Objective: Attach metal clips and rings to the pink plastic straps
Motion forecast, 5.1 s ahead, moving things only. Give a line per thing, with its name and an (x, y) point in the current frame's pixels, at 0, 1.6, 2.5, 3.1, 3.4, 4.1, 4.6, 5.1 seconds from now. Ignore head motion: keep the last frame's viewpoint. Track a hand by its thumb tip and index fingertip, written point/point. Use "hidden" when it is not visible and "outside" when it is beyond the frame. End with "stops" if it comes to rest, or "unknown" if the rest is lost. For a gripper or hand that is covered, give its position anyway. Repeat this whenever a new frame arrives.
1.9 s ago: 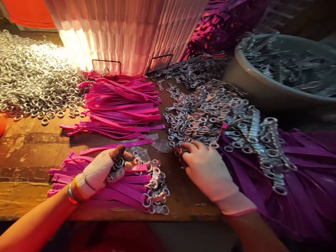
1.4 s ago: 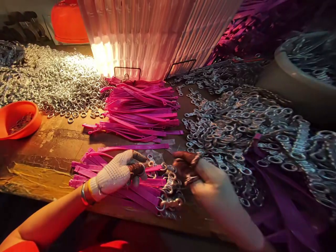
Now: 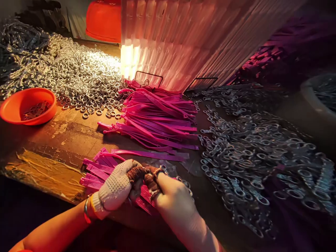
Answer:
pink plastic strap: (147, 154) (151, 181) (142, 171) hidden hidden hidden hidden hidden
metal swivel clip: (149, 174) (160, 180) (177, 182) hidden hidden hidden hidden hidden
metal swivel clip: hidden hidden hidden (214, 167) (215, 172) (168, 177) (176, 177) (162, 169)
small metal ring: (144, 172) (157, 179) hidden hidden hidden hidden hidden hidden
small metal ring: hidden hidden hidden (150, 176) (148, 181) (162, 174) (170, 181) (159, 168)
left hand: (143, 164)/(142, 179) (152, 184)/(156, 190) (120, 163)/(125, 157) (157, 165)/(165, 171) (162, 174)/(164, 172) (168, 177)/(167, 174) (155, 197)/(175, 176) (156, 170)/(148, 180)
right hand: (152, 181)/(148, 185) (170, 187)/(163, 185) (184, 196)/(183, 194) (231, 171)/(220, 172) (222, 178)/(210, 165) (172, 185)/(166, 172) (167, 174)/(161, 168) (160, 172)/(154, 164)

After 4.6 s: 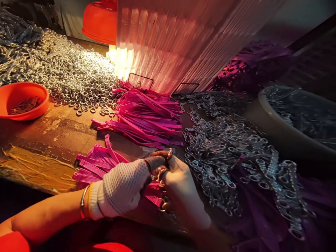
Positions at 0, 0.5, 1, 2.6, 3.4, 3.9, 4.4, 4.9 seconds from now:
pink plastic strap: hidden hidden hidden (117, 145) (173, 157) (178, 160) (173, 153) (173, 153)
metal swivel clip: (164, 167) (153, 160) (152, 164) (130, 166) (157, 172) (156, 174) (173, 165) hidden
small metal ring: (159, 169) (150, 158) (147, 164) (127, 164) (155, 171) hidden hidden hidden
left hand: (146, 183)/(163, 163) (147, 160)/(140, 170) (150, 159)/(142, 173) (117, 136)/(121, 138) (162, 174)/(160, 182) (155, 175)/(158, 185) (129, 151)/(128, 143) (155, 160)/(154, 158)
right hand: (157, 164)/(151, 159) (150, 161)/(145, 156) (161, 170)/(145, 154) (140, 170)/(128, 166) (171, 183)/(160, 174) (168, 180)/(164, 184) (190, 178)/(183, 173) (211, 168)/(203, 162)

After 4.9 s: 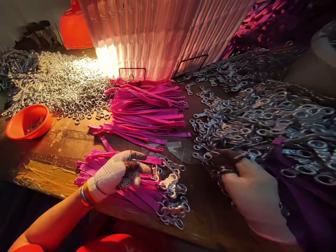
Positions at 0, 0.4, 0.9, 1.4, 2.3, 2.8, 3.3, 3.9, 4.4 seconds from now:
pink plastic strap: (134, 141) (134, 141) (134, 141) (149, 157) (134, 178) (132, 186) hidden hidden hidden
metal swivel clip: (210, 157) (160, 174) (159, 173) (158, 171) (139, 178) (137, 183) (173, 170) hidden hidden
metal swivel clip: hidden hidden hidden hidden hidden hidden hidden (192, 161) (145, 185)
small metal ring: (133, 168) (154, 173) (157, 173) (157, 167) (134, 176) hidden hidden hidden hidden
small metal ring: hidden hidden hidden hidden hidden hidden hidden (136, 171) (147, 188)
left hand: (143, 162)/(147, 159) (158, 175)/(148, 189) (158, 159)/(156, 167) (150, 156)/(150, 163) (132, 183)/(133, 188) (128, 184)/(128, 192) unknown
right hand: (223, 163)/(213, 156) (165, 187)/(150, 176) (171, 177)/(167, 181) (173, 179)/(160, 162) (150, 186)/(140, 178) (145, 187)/(141, 187) (193, 176)/(186, 169) (201, 172)/(188, 157) (147, 187)/(133, 181)

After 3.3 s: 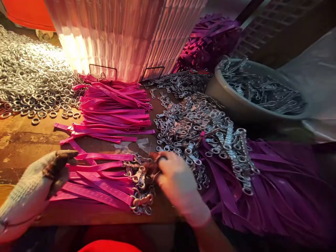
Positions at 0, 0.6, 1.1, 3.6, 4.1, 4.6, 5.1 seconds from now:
pink plastic strap: hidden hidden hidden (111, 166) (96, 193) (103, 217) (106, 222)
metal swivel clip: hidden (157, 155) (121, 183) (121, 173) (118, 172) (114, 171) (119, 176)
small metal ring: hidden (109, 172) (120, 188) (120, 173) (114, 173) (107, 174) (114, 176)
right hand: (158, 168)/(152, 163) (163, 163)/(153, 153) (121, 187)/(107, 184) (113, 201)/(103, 200) unknown

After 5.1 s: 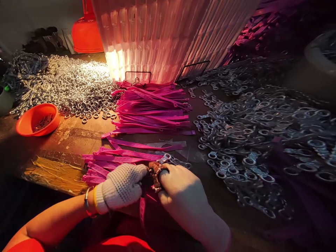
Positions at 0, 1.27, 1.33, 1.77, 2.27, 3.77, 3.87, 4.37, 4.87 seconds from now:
pink plastic strap: (143, 209) (148, 167) (148, 167) hidden hidden hidden hidden hidden hidden
pink plastic strap: (150, 147) (150, 147) (150, 147) (150, 147) (150, 147) (178, 142) (180, 148) (140, 144) (133, 146)
metal swivel clip: (154, 173) (181, 177) (179, 176) hidden hidden hidden hidden hidden hidden
metal swivel clip: hidden hidden hidden (216, 162) (218, 158) (202, 155) (187, 156) (167, 162) (156, 173)
small metal ring: hidden hidden hidden (152, 162) (152, 162) hidden (182, 154) (161, 164) (152, 172)
left hand: (148, 178)/(145, 184) (137, 155)/(137, 153) (141, 145)/(145, 152) (159, 145)/(170, 156) (153, 163)/(155, 159) (178, 145)/(177, 148) (179, 150)/(177, 154) (155, 171)/(156, 177) (151, 175)/(147, 183)
right hand: (167, 183)/(161, 185) (205, 182)/(196, 175) (223, 183)/(208, 175) (241, 181)/(228, 184) (240, 173)/(215, 163) (213, 169)/(198, 150) (202, 170)/(186, 154) (177, 179)/(168, 179) (170, 184)/(163, 182)

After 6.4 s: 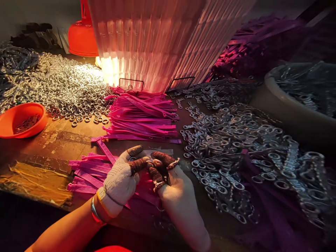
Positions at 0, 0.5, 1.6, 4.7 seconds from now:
metal swivel clip: (154, 164) (149, 170) (145, 177) hidden
small metal ring: (149, 163) (145, 170) (139, 177) hidden
left hand: (148, 167)/(146, 152) (144, 169)/(145, 153) (129, 140)/(136, 143) (146, 165)/(147, 163)
right hand: (153, 168)/(150, 156) (155, 184)/(145, 175) (151, 179)/(148, 183) (217, 177)/(213, 171)

